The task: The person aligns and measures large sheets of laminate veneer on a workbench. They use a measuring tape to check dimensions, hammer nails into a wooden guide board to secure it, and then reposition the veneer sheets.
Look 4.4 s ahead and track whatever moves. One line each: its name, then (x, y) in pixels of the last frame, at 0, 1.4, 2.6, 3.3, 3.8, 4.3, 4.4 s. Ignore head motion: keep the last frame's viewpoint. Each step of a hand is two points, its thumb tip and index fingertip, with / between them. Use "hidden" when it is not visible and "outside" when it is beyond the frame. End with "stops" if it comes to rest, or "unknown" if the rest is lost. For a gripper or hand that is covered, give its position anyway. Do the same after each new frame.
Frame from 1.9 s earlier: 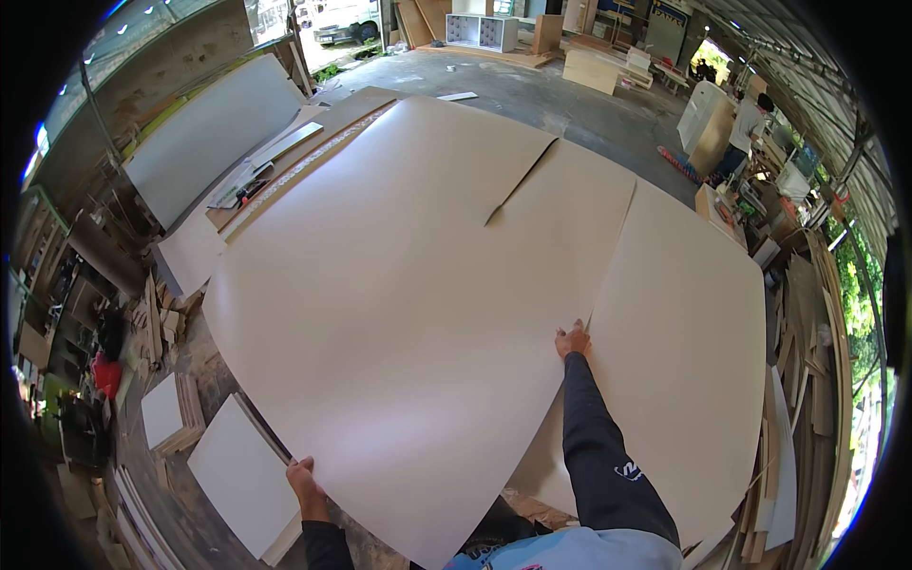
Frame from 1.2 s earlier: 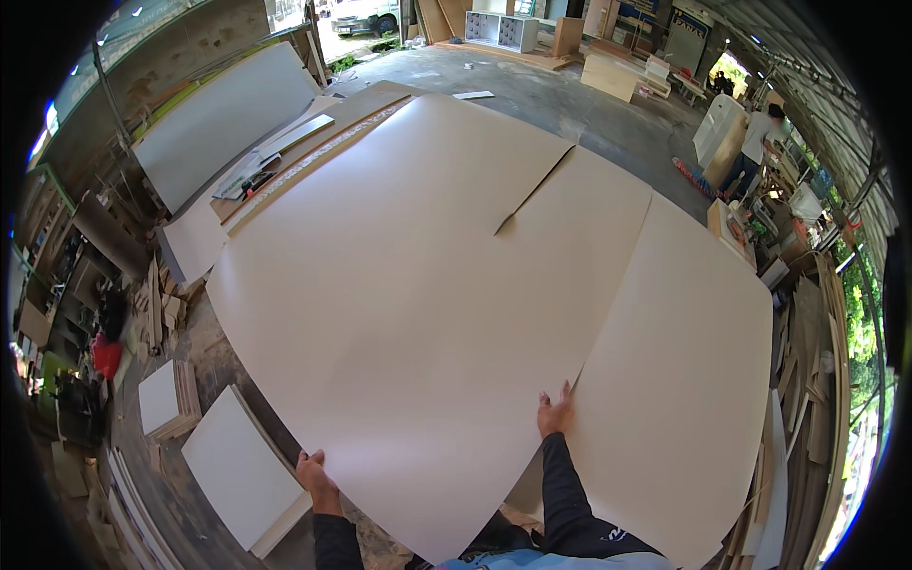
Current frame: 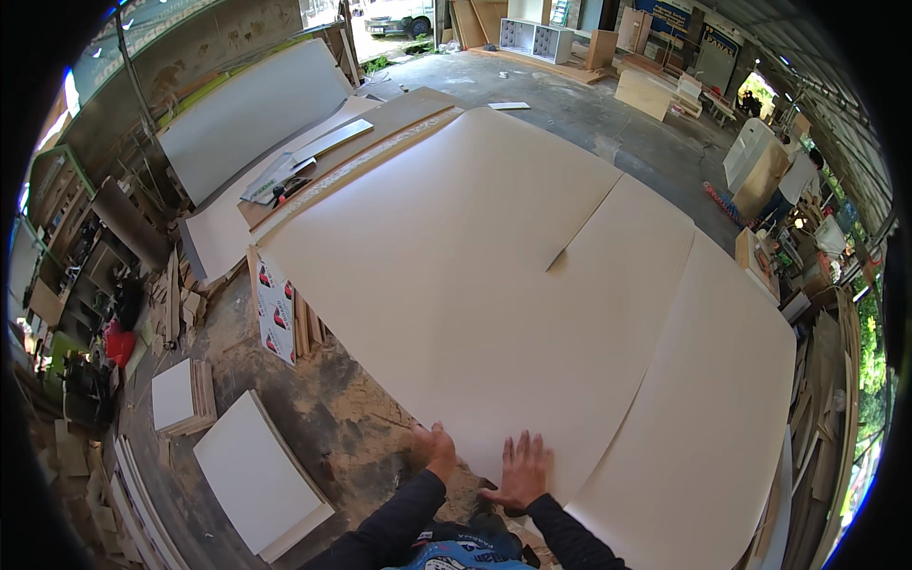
large cream laminate sheet: (442, 264) (468, 225) (505, 200) (494, 197) (492, 199) (511, 195) (507, 192)
narrow cream laminate strip: (606, 306) (603, 315) (619, 295) (632, 274) stops
left hand: (437, 423)/(426, 417) (346, 313)/(372, 292) (406, 256)/(431, 243) (425, 245)/(448, 234) unknown
right hand: (490, 483)/(515, 440) (519, 465)/(533, 427) (572, 392)/(582, 356) (589, 378)/(596, 341) (594, 370)/(600, 336) (599, 360)/(606, 325) (599, 356)/(605, 322)

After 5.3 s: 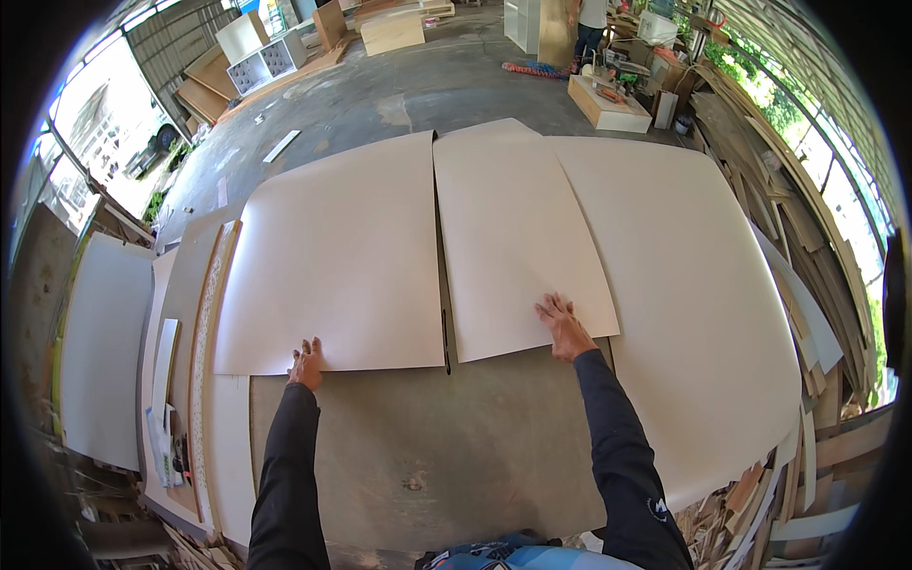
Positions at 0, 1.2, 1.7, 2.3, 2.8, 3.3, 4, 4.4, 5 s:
large cream laminate sheet: (339, 256) (222, 399) (263, 474) (285, 447) (287, 403) stops
narrow cream laminate strip: (516, 235) (593, 342) (597, 427) (599, 434) (631, 399) stops
wide cream laminate sheet: (691, 292) (691, 292) (691, 292) (691, 292) (691, 292) (691, 292) (691, 292) (721, 355) (721, 362)
left hand: (309, 369)/(314, 340) (134, 528)/(121, 510) outside outside/(272, 559) (346, 559)/(325, 556) (524, 564)/(505, 558) (710, 501)/(708, 496) (791, 440)/(794, 428) (792, 439)/(782, 444)
right hand: (558, 343)/(538, 308) (641, 479)/(630, 453) (636, 554)/(629, 536) (616, 555)/(613, 540) outside outside/(670, 565) (766, 458)/(766, 454) (762, 439)/(759, 434) (726, 460)/(723, 459)

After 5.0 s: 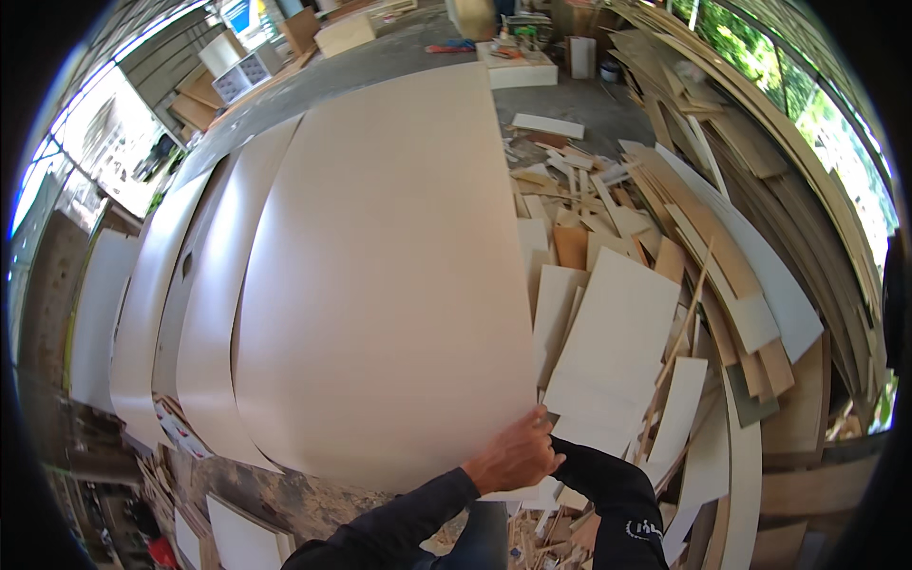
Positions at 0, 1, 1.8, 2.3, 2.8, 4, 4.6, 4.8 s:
wide cream laminate sheet: (392, 285) (388, 272) (328, 276) stops
black tape measure with yellow blade: hidden hidden hidden hidden hidden (126, 357) (131, 417) (155, 460)
left hand: (564, 460)/(534, 462) (576, 456)/(544, 453) (307, 509)/(306, 503) (193, 498)/(196, 496) (133, 439)/(136, 437) (126, 355)/(124, 360) (133, 426)/(129, 411) (152, 466)/(153, 458)
right hand: (524, 461)/(523, 457) (566, 444)/(567, 432) (399, 494)/(406, 483) (241, 467)/(245, 463) (195, 443)/(201, 440) (178, 457)/(184, 453) (143, 441)/(152, 430) (152, 461)/(164, 454)

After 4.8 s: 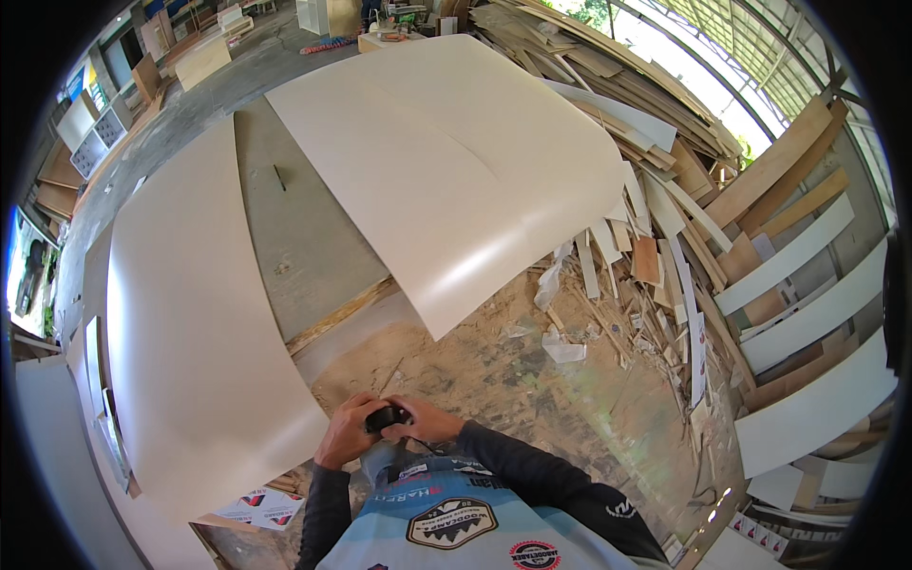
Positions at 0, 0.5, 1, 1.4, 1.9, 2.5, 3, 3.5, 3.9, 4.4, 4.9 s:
black tape measure with yellow blade: (385, 418) (456, 325) (508, 214) (514, 179) (510, 182) (512, 180) (516, 176) (515, 178) (511, 179) (458, 229) (347, 302)
left hand: (387, 431)/(388, 405) (448, 336)/(451, 318) (367, 269)/(364, 270) (359, 269)/(356, 273) (356, 274)/(351, 277) (352, 278)/(349, 282) (352, 278)/(349, 280) (351, 282)/(347, 283) (343, 283)/(342, 286) (402, 245)/(403, 242) (324, 291)/(335, 292)
right hand: (384, 421)/(380, 407) (453, 329)/(452, 321) (497, 218)/(505, 213) (508, 184)/(513, 176) (503, 185)/(508, 176) (511, 182)/(508, 175) (517, 177)/(515, 174) (515, 178)/(515, 176) (512, 180)/(512, 177) (451, 234)/(447, 230) (394, 256)/(391, 239)

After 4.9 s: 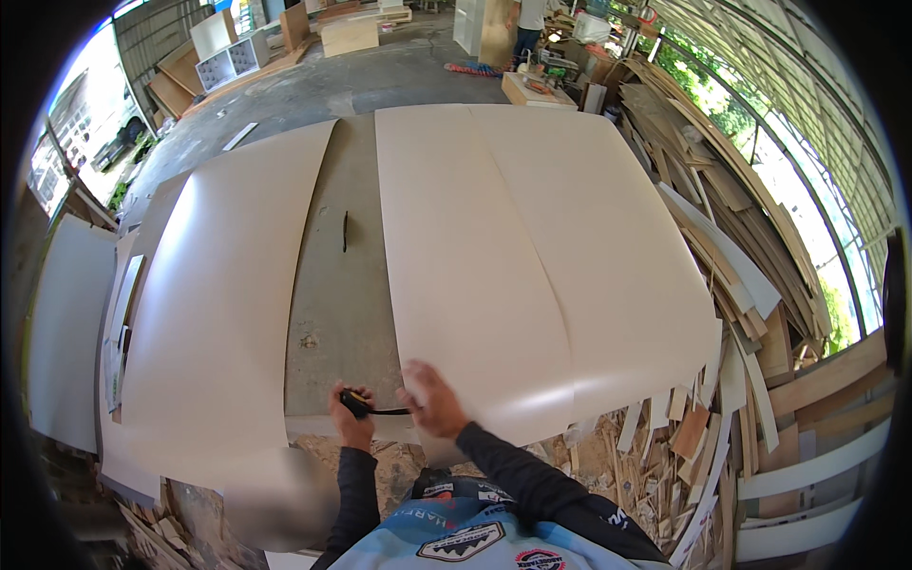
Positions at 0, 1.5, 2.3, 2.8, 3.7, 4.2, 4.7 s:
narrow cream laminate strip: (463, 264) (500, 266) (505, 295) (458, 334) (519, 280) stops
wide cream laminate sheet: (620, 249) (620, 249) (620, 249) (620, 249) (640, 286) (648, 275) (675, 275)
black tape measure with yellow blade: (353, 403) (462, 368) (419, 410) (357, 454) (514, 479) (515, 432) (530, 432)
left hand: (335, 383)/(346, 388) (480, 373)/(473, 372) (433, 410)/(431, 413) (368, 451)/(362, 449) (513, 458)/(493, 451) (516, 411)/(477, 421) (531, 413)/(505, 414)
right hand: (411, 391)/(416, 369) (586, 333)/(592, 334) (615, 342)/(610, 345) (524, 417)/(528, 419) (686, 368)/(691, 367) (719, 348)/(715, 362) (760, 335)/(758, 351)

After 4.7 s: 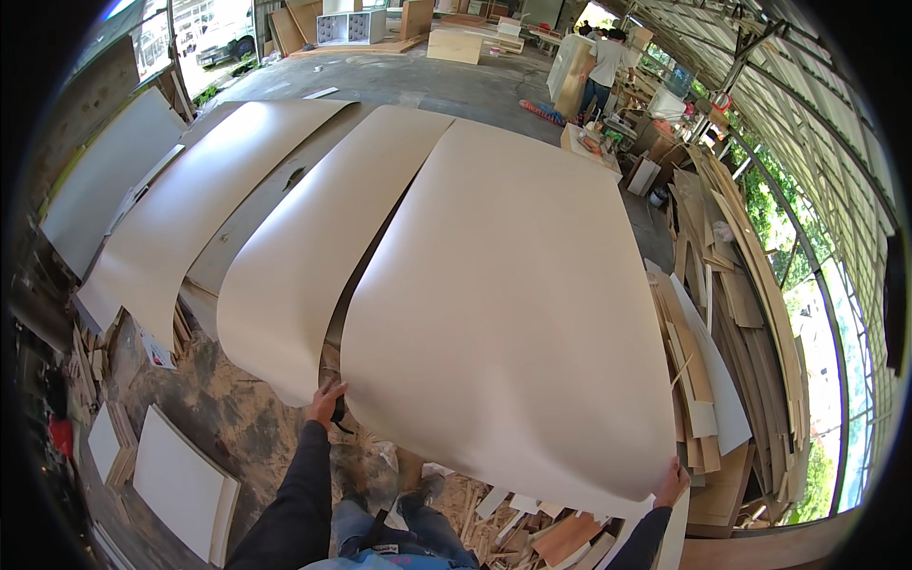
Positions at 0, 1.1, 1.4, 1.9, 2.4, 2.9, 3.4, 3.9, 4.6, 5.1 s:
wide cream laminate sheet: (513, 299) (414, 333) (368, 316) (361, 292) (352, 279) (368, 262) (410, 281) (433, 296) (405, 260) (378, 259)
black tape measure with yellow blade: (336, 409) (203, 275) (167, 278) (203, 312) (215, 318) (228, 328) (258, 376) (259, 422) (253, 335) (229, 471)
left hand: (336, 387)/(328, 382) (225, 284)/(202, 285) (188, 280)/(175, 280) (216, 309)/(210, 310) (226, 318)/(217, 319) (242, 325)/(234, 323) (275, 376)/(260, 374) (272, 426)/(262, 419) (267, 336)/(253, 326) (217, 453)/(225, 456)
right hand: (673, 451)/(664, 472) (568, 493)/(557, 493) (518, 490)/(508, 504) (506, 477)/(500, 487) (512, 453)/(507, 467) (526, 442)/(523, 456) (585, 445)/(587, 456) (578, 510)/(578, 517) (543, 432)/(549, 438) (374, 398)/(375, 402)

